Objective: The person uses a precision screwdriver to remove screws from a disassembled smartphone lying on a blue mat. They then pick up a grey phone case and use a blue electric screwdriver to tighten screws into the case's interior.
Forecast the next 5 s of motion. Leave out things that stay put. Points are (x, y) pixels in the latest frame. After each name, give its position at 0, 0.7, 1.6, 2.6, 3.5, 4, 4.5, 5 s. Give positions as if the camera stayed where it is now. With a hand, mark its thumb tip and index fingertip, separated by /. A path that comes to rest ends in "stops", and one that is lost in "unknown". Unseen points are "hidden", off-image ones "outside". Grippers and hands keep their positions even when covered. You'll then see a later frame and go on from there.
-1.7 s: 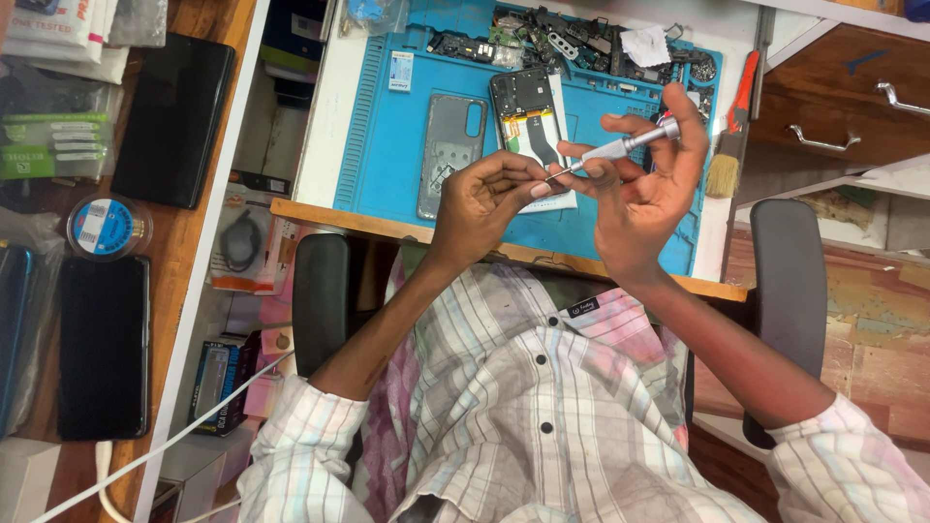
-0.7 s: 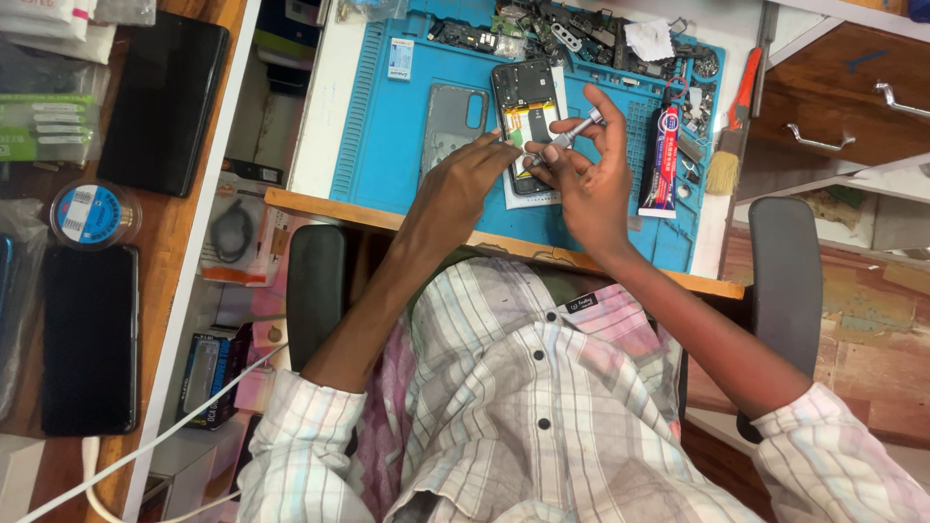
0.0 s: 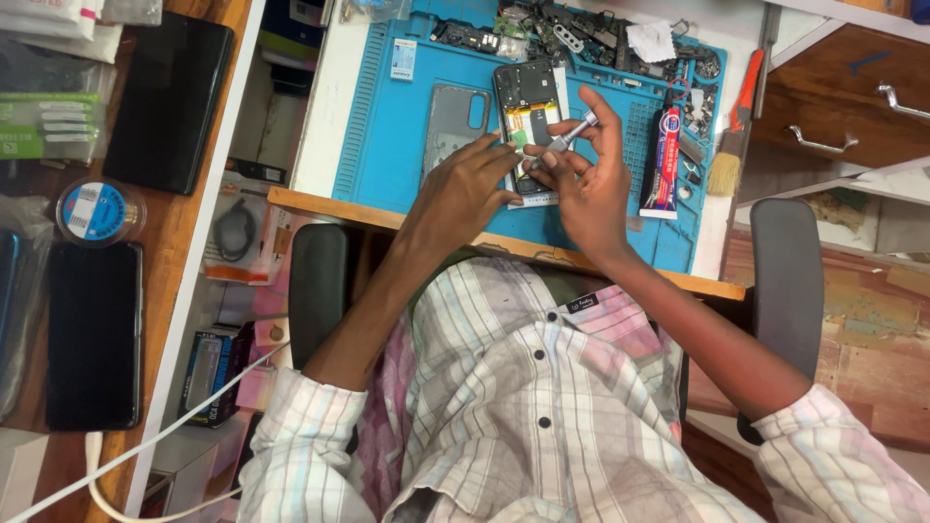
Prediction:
silver precision screwdriver: (561, 141) hidden hidden hidden (593, 164) stops
grey phone back cover: (455, 134) (455, 134) (452, 154) (462, 88) (510, 144) (531, 157) (501, 137) (479, 139)
blue electric screwdriver: hidden hidden hidden hidden hidden hidden (840, 119) (570, 271)
left hand: (517, 204)/(519, 156) (515, 204)/(512, 158) (473, 171)/(444, 104) (450, 109)/(431, 65) (514, 145)/(523, 91) (520, 140)/(569, 157) (525, 151)/(541, 112) (508, 142)/(525, 102)
right hand: (550, 155)/(585, 90) (544, 174)/(520, 133) (552, 174)/(516, 134) (537, 179)/(513, 144) (642, 120)/(667, 94) unknown

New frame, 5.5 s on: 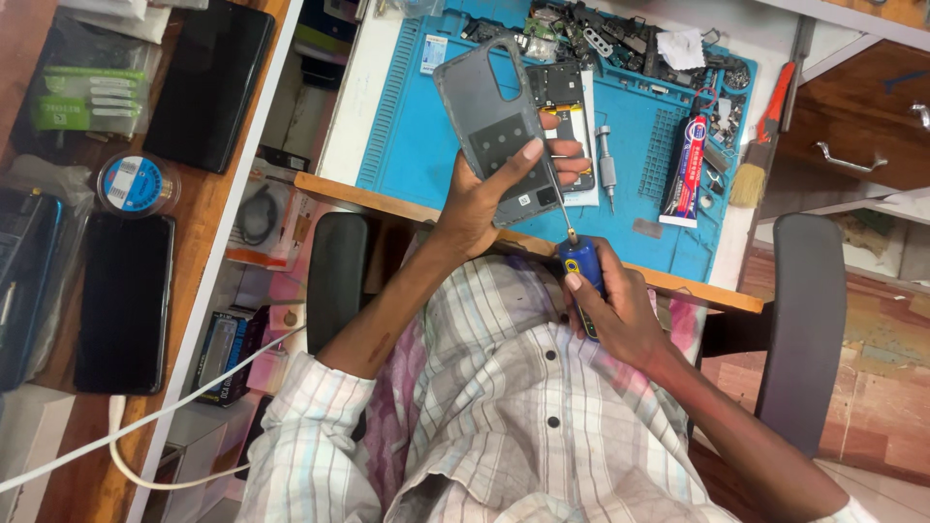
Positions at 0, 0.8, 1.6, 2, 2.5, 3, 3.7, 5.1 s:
grey phone back cover: (498, 131) (492, 132) (493, 152) (515, 170) (514, 175) (525, 177) (528, 174) (534, 177)
blue electric screwdriver: (583, 279) (596, 273) (614, 272) (618, 269) (618, 273) (620, 265) (618, 249) (626, 241)
left hand: (534, 144)/(553, 120) (561, 184)/(549, 117) (568, 197)/(561, 134) (572, 212)/(579, 162) (566, 207)/(574, 163) (569, 212)/(583, 163) (570, 209)/(582, 159) (556, 212)/(586, 162)
right hand: (569, 275)/(563, 252) (582, 277)/(579, 249) (593, 282)/(609, 238) (596, 281)/(610, 241) (597, 284)/(613, 242) (598, 276)/(618, 232) (598, 259)/(620, 214) (602, 251)/(622, 207)

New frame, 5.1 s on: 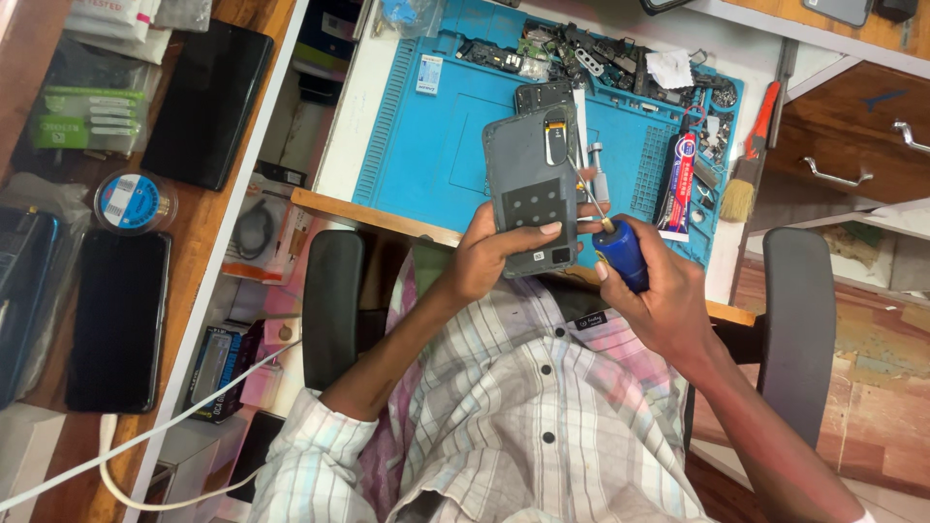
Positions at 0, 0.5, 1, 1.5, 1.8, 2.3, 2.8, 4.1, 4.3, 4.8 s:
grey phone back cover: (530, 192) (524, 218) (525, 217) (526, 217) (529, 217) (526, 219) (525, 222) (535, 229) stops
left hand: (553, 227)/(581, 177) (541, 201)/(577, 173) (542, 198)/(575, 167) (541, 196)/(574, 167) (544, 197)/(576, 168) (541, 200)/(572, 165) (533, 200)/(571, 171) (553, 208)/(587, 186) (547, 206)/(579, 164) (546, 203)/(576, 162)
right hand: (598, 264)/(617, 221) (589, 272)/(602, 231) (588, 275)/(602, 234) (589, 274)/(606, 231) (589, 272)/(606, 230) (582, 271)/(602, 227) (589, 276)/(607, 228) (589, 274)/(611, 227) (596, 272)/(613, 228) (589, 271)/(602, 230)

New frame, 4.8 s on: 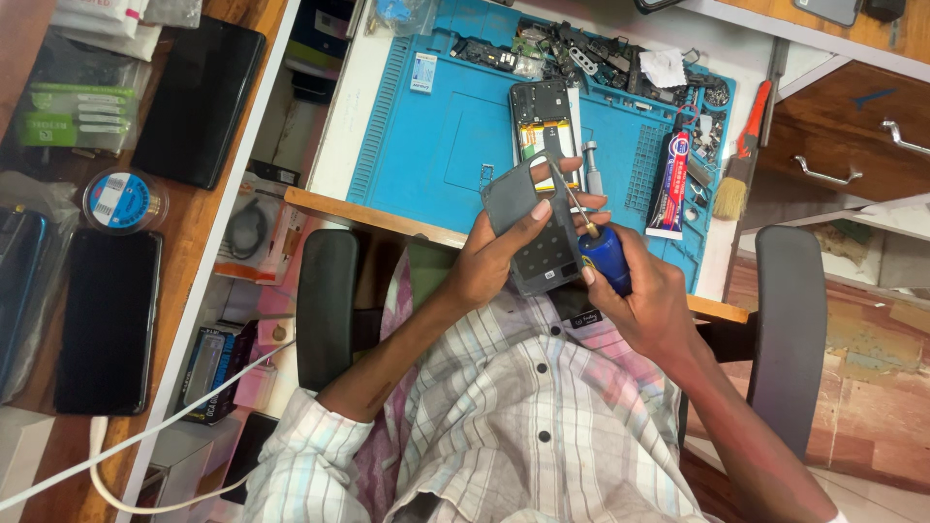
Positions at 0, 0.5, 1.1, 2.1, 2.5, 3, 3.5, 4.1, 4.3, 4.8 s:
grey phone back cover: (532, 224) (532, 224) (530, 226) (531, 229) (521, 231) (510, 234) (518, 241) (517, 248) (522, 269) (519, 270)
blue electric screwdriver: (606, 259) (605, 259) (603, 257) (612, 255) (611, 259) (661, 238) (621, 252) (633, 257) (669, 255) (656, 252)
left hand: (543, 202)/(572, 161) (546, 204)/(576, 165) (547, 207)/(578, 172) (550, 211)/(584, 182) (539, 210)/(573, 177) (531, 214)/(558, 163) (538, 225)/(569, 170) (529, 238)/(547, 142) (533, 247)/(547, 151) (520, 224)/(569, 247)
right hand: (585, 270)/(598, 229) (582, 268)/(599, 225) (581, 266)/(601, 224) (588, 264)/(610, 223) (586, 266)/(608, 227) (632, 241)/(646, 210) (600, 267)/(617, 221) (616, 276)/(615, 234) (671, 245)/(633, 221) (672, 230)/(617, 212)

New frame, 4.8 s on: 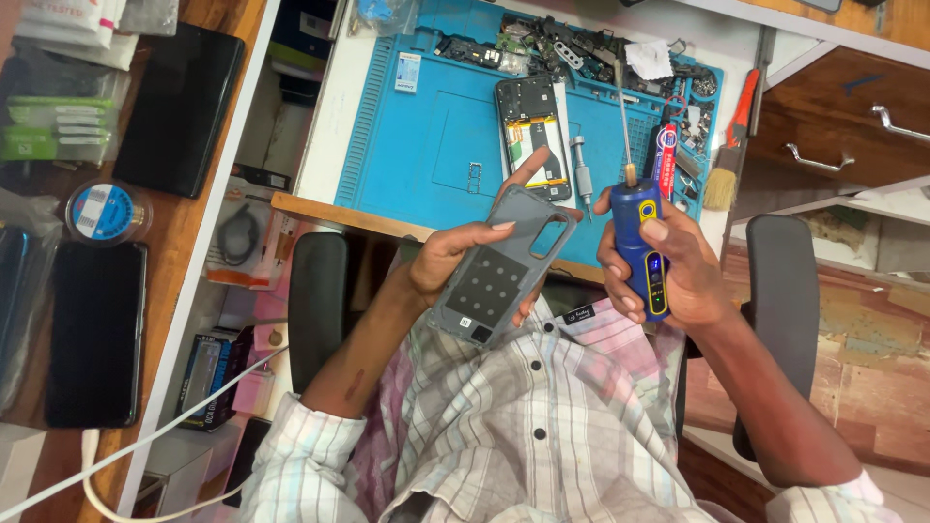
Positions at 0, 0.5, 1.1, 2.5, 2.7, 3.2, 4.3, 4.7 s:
grey phone back cover: (504, 267) (494, 292) (495, 209) (420, 96) (407, 96) (425, 112) (484, 249) (511, 300)
blue electric screwdriver: (639, 244) (602, 230) (611, 245) (564, 289) (570, 284) (593, 280) (591, 291) (604, 283)
left hand: (503, 221)/(554, 243) (518, 216)/(559, 173) (563, 224)/(563, 154) (409, 62)/(518, 125) (407, 66)/(514, 124) (415, 100)/(521, 149) (591, 185)/(591, 127) (589, 219)/(581, 146)
right hand: (653, 222)/(600, 206) (569, 262)/(583, 208) (582, 243)/(593, 205) (547, 306)/(536, 268) (552, 299)/(542, 258) (571, 284)/(562, 244) (579, 297)/(568, 244) (588, 296)/(585, 241)

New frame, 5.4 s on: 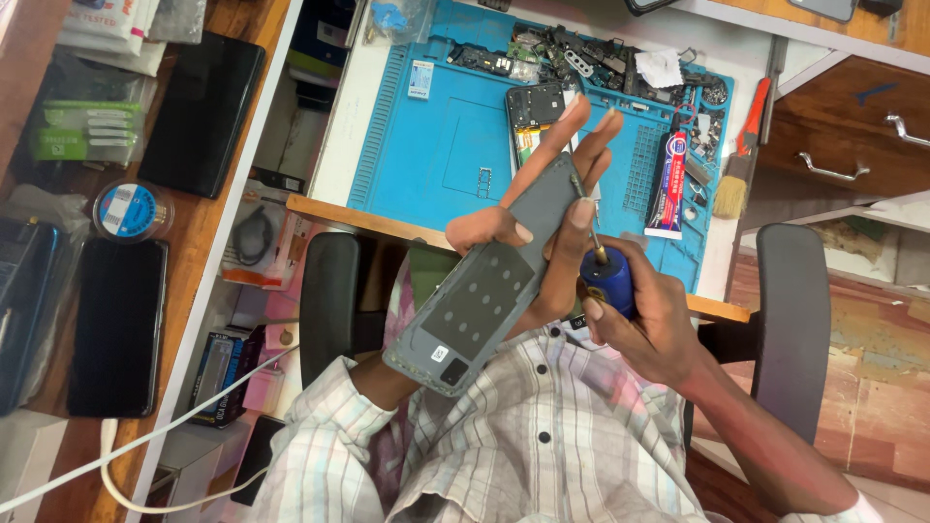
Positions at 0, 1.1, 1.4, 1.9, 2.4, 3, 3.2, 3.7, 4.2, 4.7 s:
grey phone back cover: (487, 276) (487, 245) (507, 248) (476, 212) (446, 115) (441, 116) (439, 116) (460, 116) stops
blue electric screwdriver: (607, 282) (622, 301) (628, 300) (632, 285) (616, 262) (620, 266) (626, 262) (613, 260) (614, 259) (607, 274)
left hand: (591, 205)/(576, 127) (616, 210)/(587, 169) (648, 243)/(617, 185) (597, 199)/(549, 162) (486, 116)/(546, 131) (471, 106)/(530, 131) (472, 108)/(530, 131) (494, 114)/(548, 139) (495, 111)/(552, 139) (500, 117)/(549, 142)
right hand: (587, 300)/(586, 250) (623, 304)/(599, 255) (628, 300)/(602, 263) (617, 293)/(601, 250) (597, 281)/(601, 230) (596, 280)/(603, 231) (603, 277)/(608, 232) (594, 277)/(599, 230) (594, 275)/(596, 229) (587, 284)/(579, 246)

